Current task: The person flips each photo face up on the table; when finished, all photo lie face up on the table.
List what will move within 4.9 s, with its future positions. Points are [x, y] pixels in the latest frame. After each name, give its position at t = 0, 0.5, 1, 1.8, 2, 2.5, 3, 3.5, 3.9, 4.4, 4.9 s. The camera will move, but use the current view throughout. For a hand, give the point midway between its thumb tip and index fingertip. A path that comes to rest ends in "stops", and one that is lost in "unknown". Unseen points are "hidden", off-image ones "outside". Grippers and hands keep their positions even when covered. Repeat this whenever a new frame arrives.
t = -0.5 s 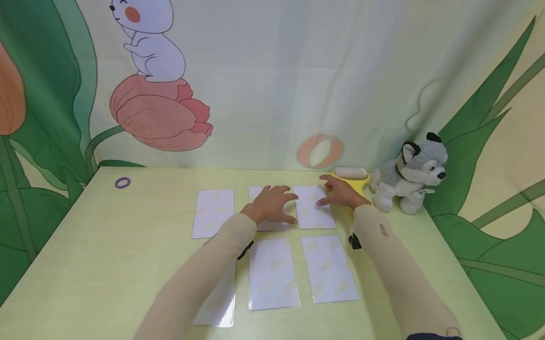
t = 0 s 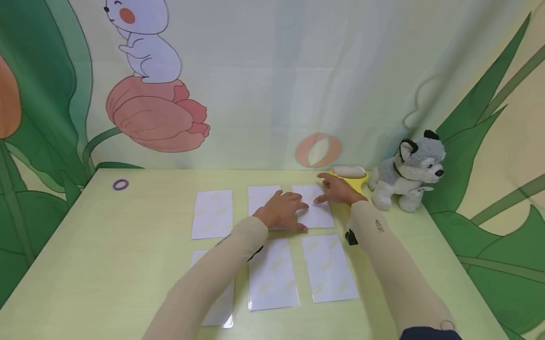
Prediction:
parrot photo: [313, 206] [312, 207] [312, 207] [311, 207] [311, 208] [312, 208] [312, 207] [311, 205] [309, 193] [320, 174] [317, 180]
left hand: [305, 215] [305, 217] [305, 218] [304, 218] [304, 218] [303, 219] [303, 219] [304, 214] [311, 206] [312, 193] [308, 184]
right hand: [313, 186] [309, 184] [308, 179] [305, 190] [306, 192] [312, 186] [316, 183] [317, 183] [317, 172] [325, 162] [325, 161]

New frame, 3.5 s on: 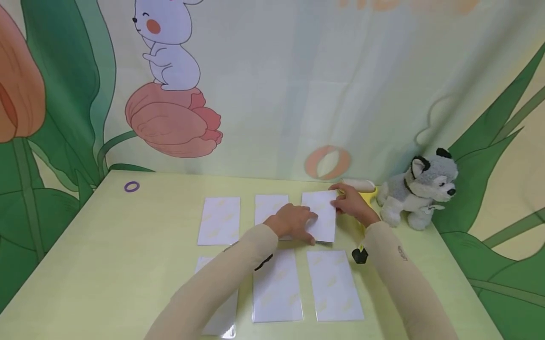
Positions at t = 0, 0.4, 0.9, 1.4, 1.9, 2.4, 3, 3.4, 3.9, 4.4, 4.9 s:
parrot photo: [319, 215] [317, 203] [330, 185] [327, 191] [323, 197] [322, 190] [324, 184] [321, 182] [322, 184] [324, 189] [322, 201]
left hand: [312, 225] [319, 217] [321, 203] [318, 194] [316, 191] [312, 185] [308, 177] [305, 176] [306, 179] [305, 187] [305, 203]
right hand: [325, 194] [326, 183] [335, 174] [335, 173] [333, 172] [332, 171] [335, 179] [334, 178] [336, 177] [337, 176] [331, 182]

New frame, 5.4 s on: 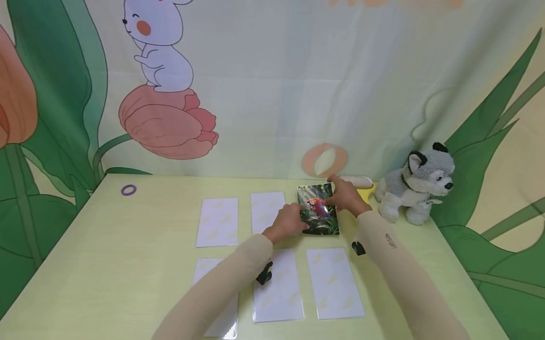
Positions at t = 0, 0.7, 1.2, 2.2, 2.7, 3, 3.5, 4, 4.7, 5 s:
left hand: [304, 215] [303, 220] [303, 221] [279, 209] [263, 220] [263, 221] unknown
right hand: [320, 189] [317, 196] [316, 197] [297, 188] [281, 194] [276, 194] [275, 191] [278, 181] [279, 188] [282, 182]

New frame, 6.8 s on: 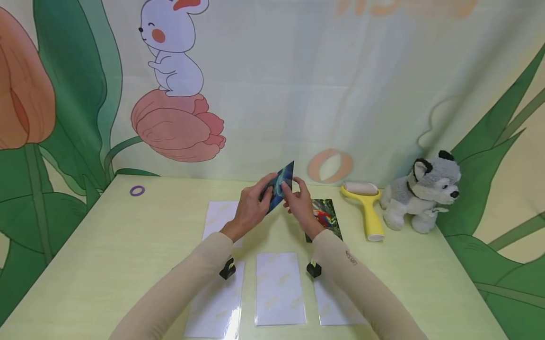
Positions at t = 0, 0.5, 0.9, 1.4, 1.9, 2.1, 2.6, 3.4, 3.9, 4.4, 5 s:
blue aurora photo: [281, 186] [279, 183] [277, 185] [279, 187] [284, 191] [284, 194] [280, 204] [276, 218] stops
left hand: [275, 180] [274, 175] [272, 176] [268, 180] [269, 191] [269, 194] [265, 205] [263, 226] [263, 229] [262, 220] [226, 215]
right hand: [287, 178] [289, 183] [290, 184] [296, 182] [301, 177] [299, 178] [293, 183] [286, 197] [284, 202] [282, 200] [257, 198]

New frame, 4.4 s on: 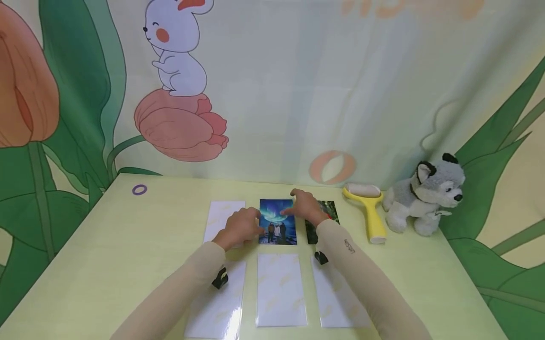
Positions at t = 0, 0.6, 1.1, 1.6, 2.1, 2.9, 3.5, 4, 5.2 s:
woman portrait photo: [226, 224] [226, 224] [226, 224] [226, 224] [226, 222] [225, 219] [235, 197] [237, 202] [232, 193]
left hand: [263, 221] [227, 215] [223, 227] [222, 227] [222, 227] [223, 221] [237, 210] [239, 194] [227, 182]
right hand: [284, 200] [259, 198] [242, 204] [240, 199] [243, 192] [240, 196] [252, 181] [254, 178] [248, 185]

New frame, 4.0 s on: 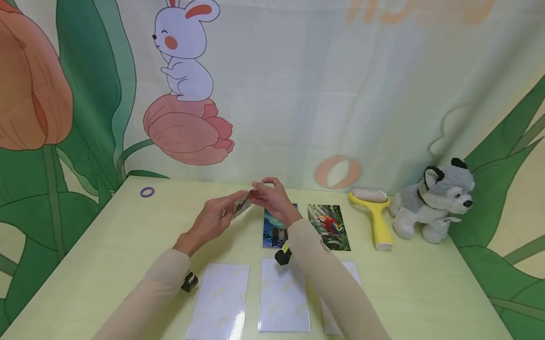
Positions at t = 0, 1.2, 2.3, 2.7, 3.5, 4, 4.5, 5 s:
woman portrait photo: [242, 205] [237, 196] [237, 191] [238, 193] [236, 209] [231, 221] stops
left hand: [243, 197] [232, 185] [230, 181] [229, 185] [223, 208] [219, 224] [219, 228] [223, 224]
right hand: [259, 181] [253, 188] [256, 189] [261, 187] [256, 191] [250, 200] [251, 202] [264, 194]

